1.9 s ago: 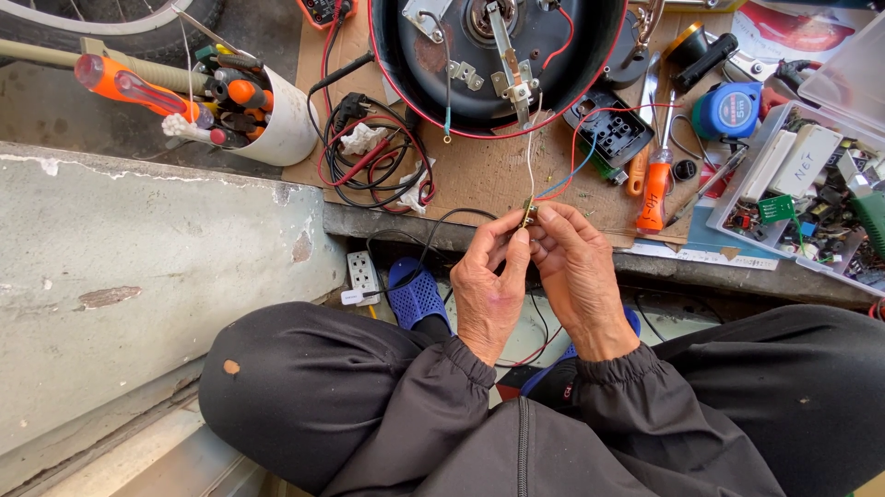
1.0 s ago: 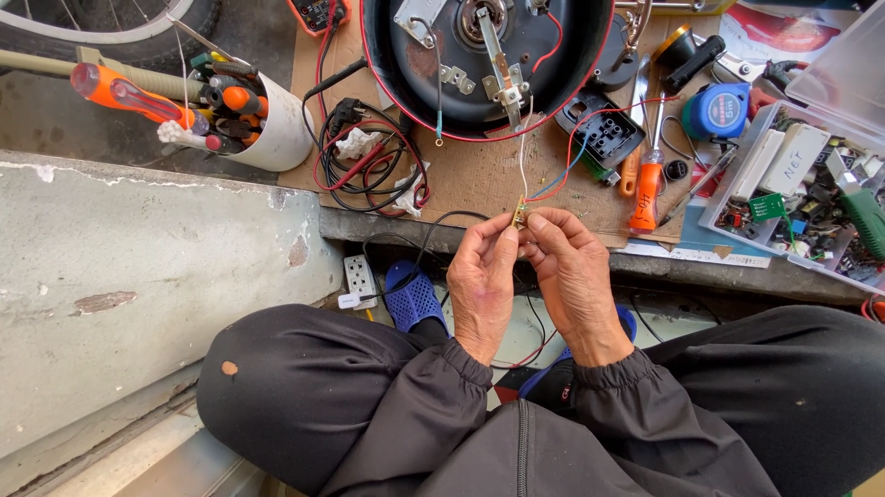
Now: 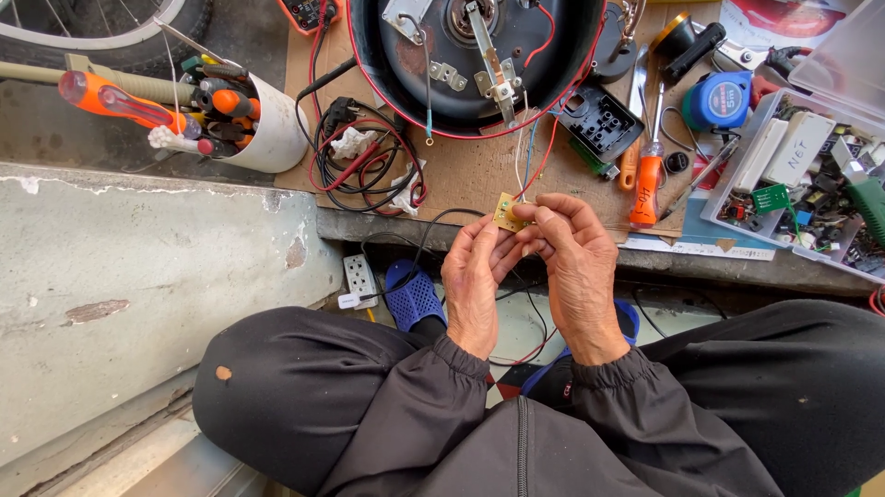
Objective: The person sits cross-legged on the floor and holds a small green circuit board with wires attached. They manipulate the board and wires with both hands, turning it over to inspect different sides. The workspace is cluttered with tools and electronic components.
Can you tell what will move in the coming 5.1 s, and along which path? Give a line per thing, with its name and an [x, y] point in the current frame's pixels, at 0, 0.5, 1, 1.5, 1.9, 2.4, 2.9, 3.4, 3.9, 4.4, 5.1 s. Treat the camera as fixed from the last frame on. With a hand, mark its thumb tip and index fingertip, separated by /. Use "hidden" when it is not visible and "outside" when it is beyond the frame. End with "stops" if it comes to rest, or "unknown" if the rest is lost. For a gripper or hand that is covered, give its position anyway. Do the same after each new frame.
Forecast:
left hand: [490, 225]/[500, 214] [491, 226]/[499, 214] [497, 224]/[503, 209] [509, 229]/[510, 210] [519, 235]/[515, 214] [526, 241]/[488, 202] [509, 231]/[492, 196] [513, 222]/[494, 197] [498, 215]/[494, 199] [490, 210]/[492, 199] [494, 210]/[490, 200]
right hand: [545, 210]/[542, 197] [540, 213]/[539, 199] [540, 212]/[541, 201] [527, 212]/[531, 196] [526, 213]/[539, 194] [529, 217]/[537, 198] [536, 222]/[540, 203] [534, 221]/[537, 203] stops

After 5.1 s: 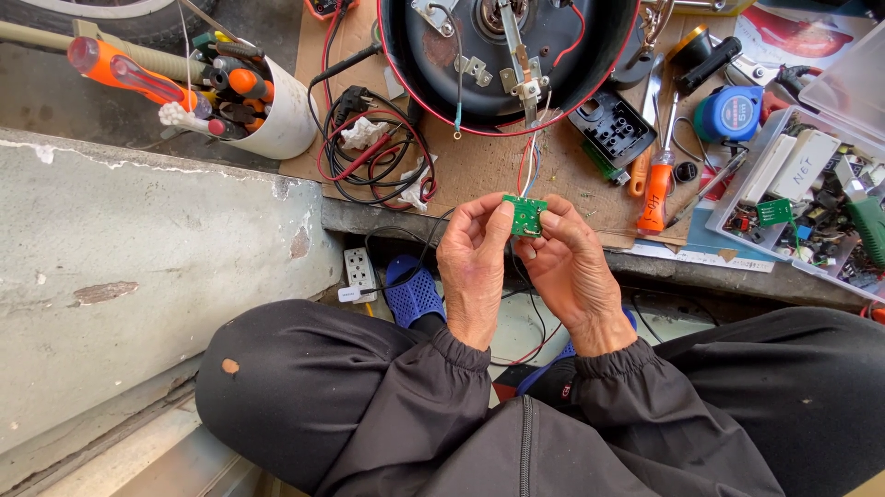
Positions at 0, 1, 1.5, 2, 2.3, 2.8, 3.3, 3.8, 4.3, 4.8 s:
left hand: [511, 207]/[506, 197] [520, 219]/[516, 210] [515, 228]/[515, 209] stops
right hand: [545, 218]/[548, 200] [540, 214]/[537, 206] [532, 211]/[528, 202] [529, 212]/[526, 200] [530, 212]/[530, 199] [532, 214]/[531, 199] [542, 220]/[541, 200] [556, 225]/[551, 201] [564, 226]/[558, 204] [564, 225]/[562, 206]

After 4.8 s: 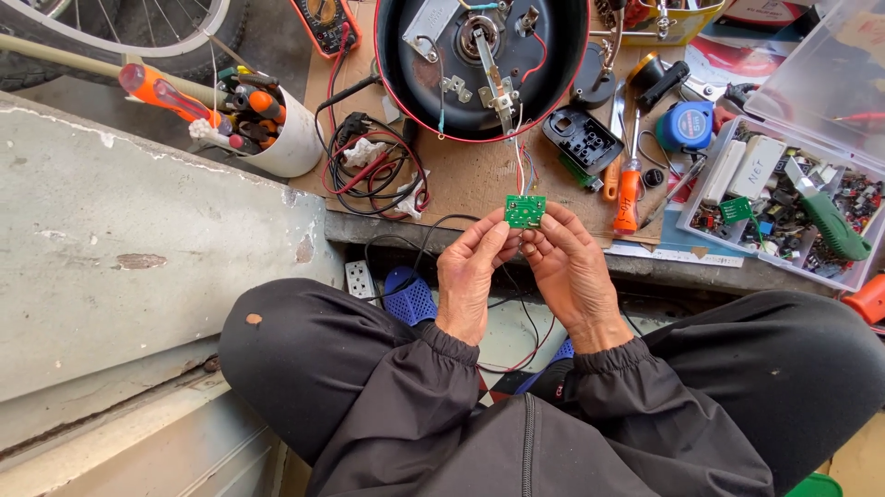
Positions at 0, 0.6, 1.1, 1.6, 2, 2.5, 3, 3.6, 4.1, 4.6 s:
small green and yellow circuit board with wires: [524, 211] [526, 210] [525, 209] [513, 207] [502, 212] [502, 215] [503, 216] [523, 212] [518, 218] [521, 220]
left hand: [503, 227]/[506, 209] [504, 227]/[504, 210] [505, 227]/[504, 210] [518, 226]/[512, 206] [490, 220]/[499, 211] [492, 226]/[491, 211] [492, 229]/[489, 213] [523, 237]/[521, 214] [502, 238]/[481, 204] [507, 238]/[477, 202]
right hand: [547, 221]/[544, 205] [548, 221]/[546, 207] [549, 218]/[545, 205] [544, 220]/[540, 200] [569, 222]/[568, 205] [545, 229]/[547, 213] [539, 229]/[542, 211] [535, 224]/[538, 205] [539, 222]/[535, 209] [538, 223]/[535, 212]

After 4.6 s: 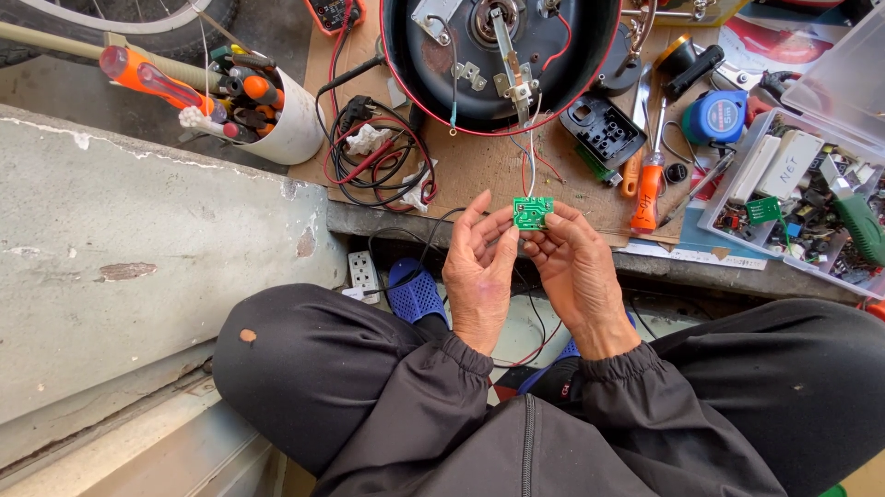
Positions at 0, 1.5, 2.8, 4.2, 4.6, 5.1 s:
small green and yellow circuit board with wires: [532, 213] [528, 211] [509, 205] stops
left hand: [517, 232]/[486, 193] [513, 227]/[488, 194] [516, 219]/[509, 200] [499, 216]/[500, 196] stops
right hand: [551, 216]/[547, 204] [551, 216]/[546, 202] [529, 226]/[544, 184] [538, 224]/[563, 178] [534, 226]/[557, 179] [536, 225]/[552, 181]

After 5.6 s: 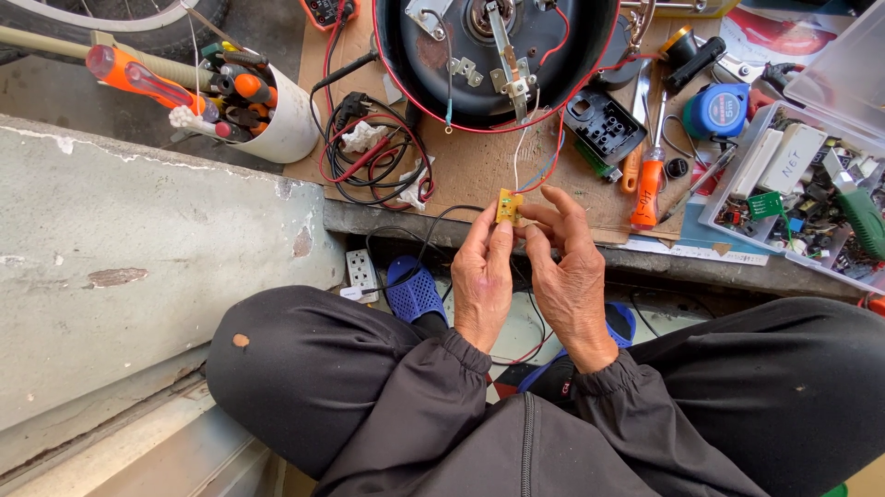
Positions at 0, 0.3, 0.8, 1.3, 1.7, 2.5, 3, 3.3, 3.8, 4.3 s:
small green and yellow circuit board with wires: [507, 207] [523, 211] [536, 215] [535, 217] [536, 216] [535, 215] [534, 215] [523, 211] [504, 204] [507, 205]
left hand: [505, 223]/[502, 195] [514, 232]/[521, 196] [507, 236]/[498, 188] [505, 233]/[493, 187] [512, 232]/[495, 188] [515, 230]/[495, 190] [525, 236]/[520, 212] [526, 237]/[516, 214] [504, 229]/[507, 223] [511, 228]/[510, 218]
right hand: [533, 231]/[544, 185] [543, 222]/[550, 181] [549, 214]/[565, 184] [550, 213]/[551, 191] [549, 215]/[548, 192] [549, 214]/[546, 194] [548, 213]/[547, 192] [557, 209]/[545, 189] [549, 218]/[543, 184] [544, 222]/[556, 186]

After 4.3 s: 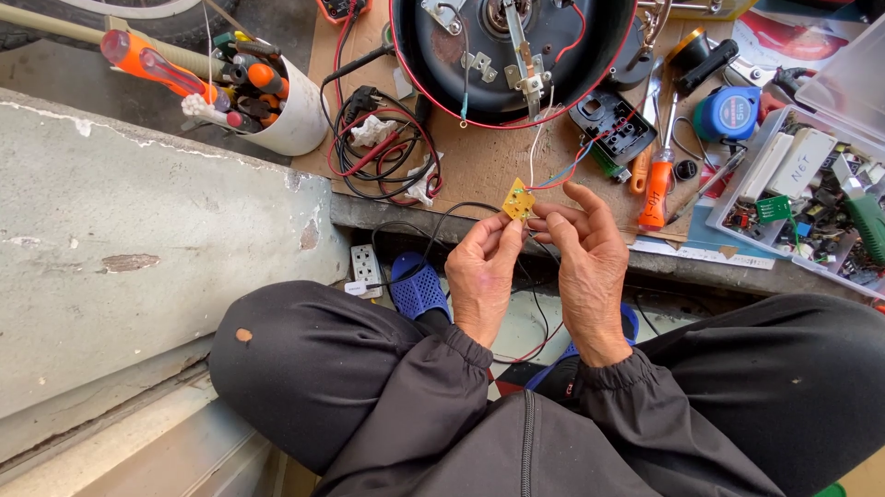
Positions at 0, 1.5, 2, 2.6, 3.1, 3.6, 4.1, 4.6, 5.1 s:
left hand: [520, 224]/[519, 214] [497, 202]/[505, 209] [497, 205]/[508, 210] [502, 203]/[516, 208] [511, 197]/[524, 204] [524, 218]/[524, 214] [533, 223]/[524, 217] stops
right hand: [555, 218]/[567, 182] [524, 202]/[525, 184] [525, 198]/[527, 186] [528, 199]/[532, 190] [542, 195]/[546, 184] [545, 197]/[548, 182] [538, 198]/[546, 180] [540, 201]/[546, 185] [534, 210]/[537, 187]

